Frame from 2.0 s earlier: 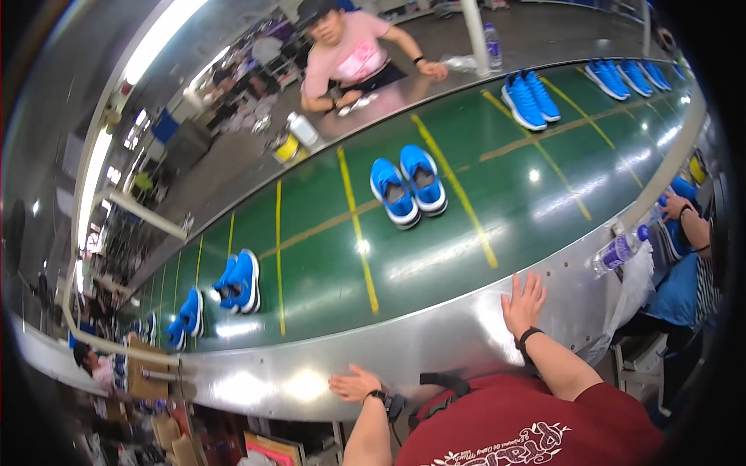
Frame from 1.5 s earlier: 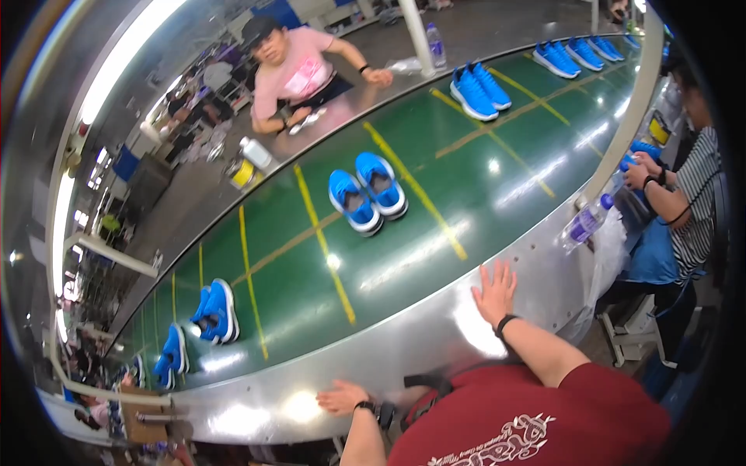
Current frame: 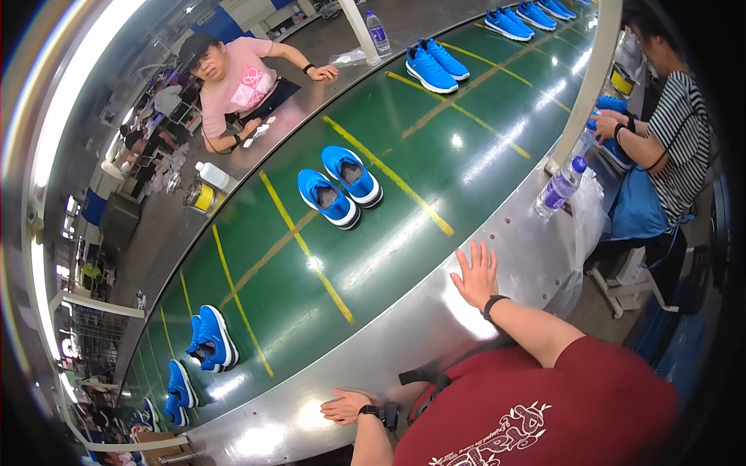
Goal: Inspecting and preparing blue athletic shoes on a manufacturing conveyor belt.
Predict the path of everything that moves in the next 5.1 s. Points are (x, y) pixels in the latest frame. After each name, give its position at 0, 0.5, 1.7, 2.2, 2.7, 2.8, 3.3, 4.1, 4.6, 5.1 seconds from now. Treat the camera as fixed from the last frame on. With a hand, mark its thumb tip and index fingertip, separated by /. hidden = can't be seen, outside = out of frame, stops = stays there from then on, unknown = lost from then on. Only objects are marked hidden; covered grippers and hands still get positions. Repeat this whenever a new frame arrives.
left hand: (332, 391)/(322, 407) (331, 394)/(320, 409) (334, 399)/(321, 414) (338, 390)/(327, 407) (337, 391)/(324, 407) (337, 392)/(323, 408) (337, 391)/(324, 407) (346, 390)/(331, 408) stops

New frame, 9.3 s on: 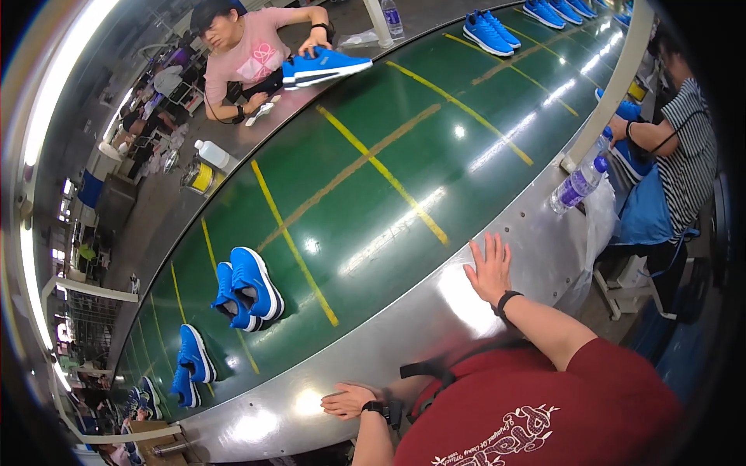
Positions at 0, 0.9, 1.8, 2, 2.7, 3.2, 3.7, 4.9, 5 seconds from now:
blue athletic shoe with white sole: (255, 283) (255, 283) (255, 283) (255, 283) (255, 283) (255, 283) (271, 268) (378, 335) (378, 336)
blue athletic shoe with white sole: (232, 296) (232, 296) (232, 296) (232, 296) (232, 296) (232, 296) (236, 276) (344, 353) (344, 353)
left hand: (335, 385)/(322, 401) (332, 387)/(320, 403) (329, 391)/(317, 407) (327, 391)/(316, 407) (324, 392)/(312, 408) (323, 369)/(292, 364) (288, 307)/(269, 294) (418, 383)/(389, 367) (418, 384)/(389, 369)

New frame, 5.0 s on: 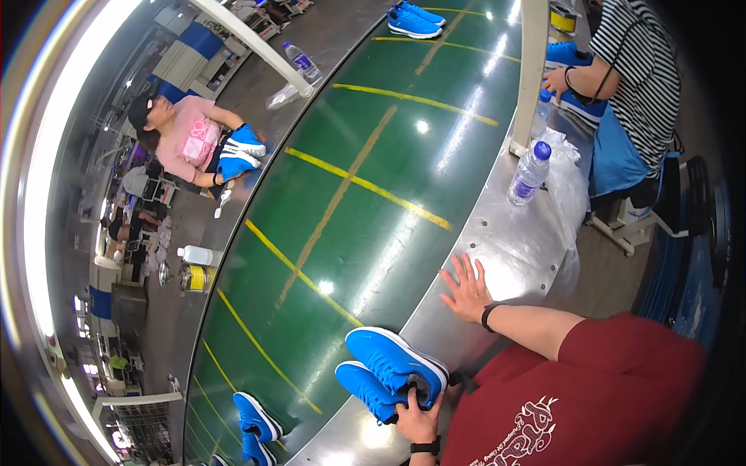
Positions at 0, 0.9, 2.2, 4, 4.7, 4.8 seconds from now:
blue athletic shoe with white sole: (395, 365) (395, 364) (394, 363) (392, 363) (397, 349) (400, 355)

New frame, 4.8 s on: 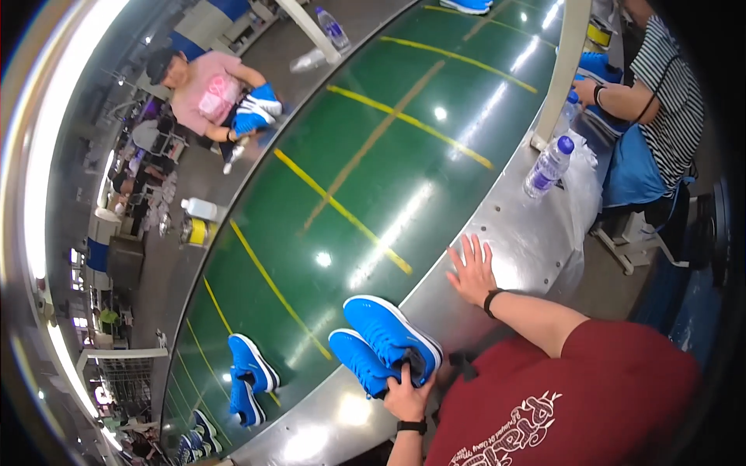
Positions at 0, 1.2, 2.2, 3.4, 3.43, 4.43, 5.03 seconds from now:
blue athletic shoe with white sole: (392, 337) (385, 333) (404, 332) (415, 317) (417, 315) (423, 316) (424, 317)
blue athletic shoe with white sole: (361, 362) (376, 365) stops
left hand: (435, 376)/(407, 369) (442, 355)/(425, 349) (461, 355)/(445, 354) (473, 346)/(462, 340) (473, 348)/(462, 343) (456, 347)/(442, 355) (469, 349)/(456, 348)
right hand: (450, 276)/(452, 251) (407, 347)/(399, 332) (420, 334)/(409, 326) (433, 334)/(417, 330) (432, 337)/(412, 334) (413, 442)/(405, 444) (460, 349)/(452, 341)

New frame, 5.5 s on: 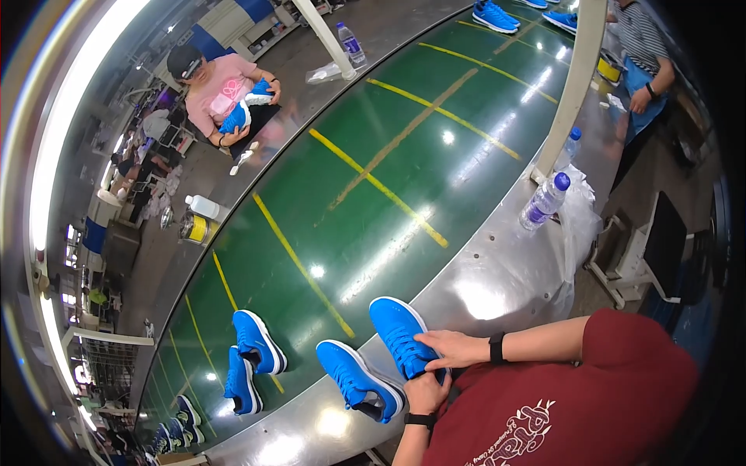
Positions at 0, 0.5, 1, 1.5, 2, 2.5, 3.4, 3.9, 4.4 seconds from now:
blue athletic shoe with white sole: (404, 336) (404, 334) (405, 335) (407, 342) (406, 343) (447, 302) stops
blue athletic shoe with white sole: (358, 380) (358, 380) (358, 380) (358, 380) (359, 372) (400, 332) stops
left hand: (449, 371)/(435, 376) (452, 371)/(438, 370) (454, 369)/(437, 369) (368, 397)/(329, 386) (368, 390)/(340, 376) (419, 353)/(384, 337) (422, 365)/(424, 357) (390, 354)/(386, 339) (412, 342)/(411, 333)
right hand: (427, 368)/(416, 334) (431, 368)/(413, 335) (430, 362)/(413, 328) (427, 355)/(414, 320) (431, 353)/(420, 325) (470, 309)/(464, 285) (422, 374)/(418, 369) (429, 380)/(426, 374) (428, 382)/(426, 379)

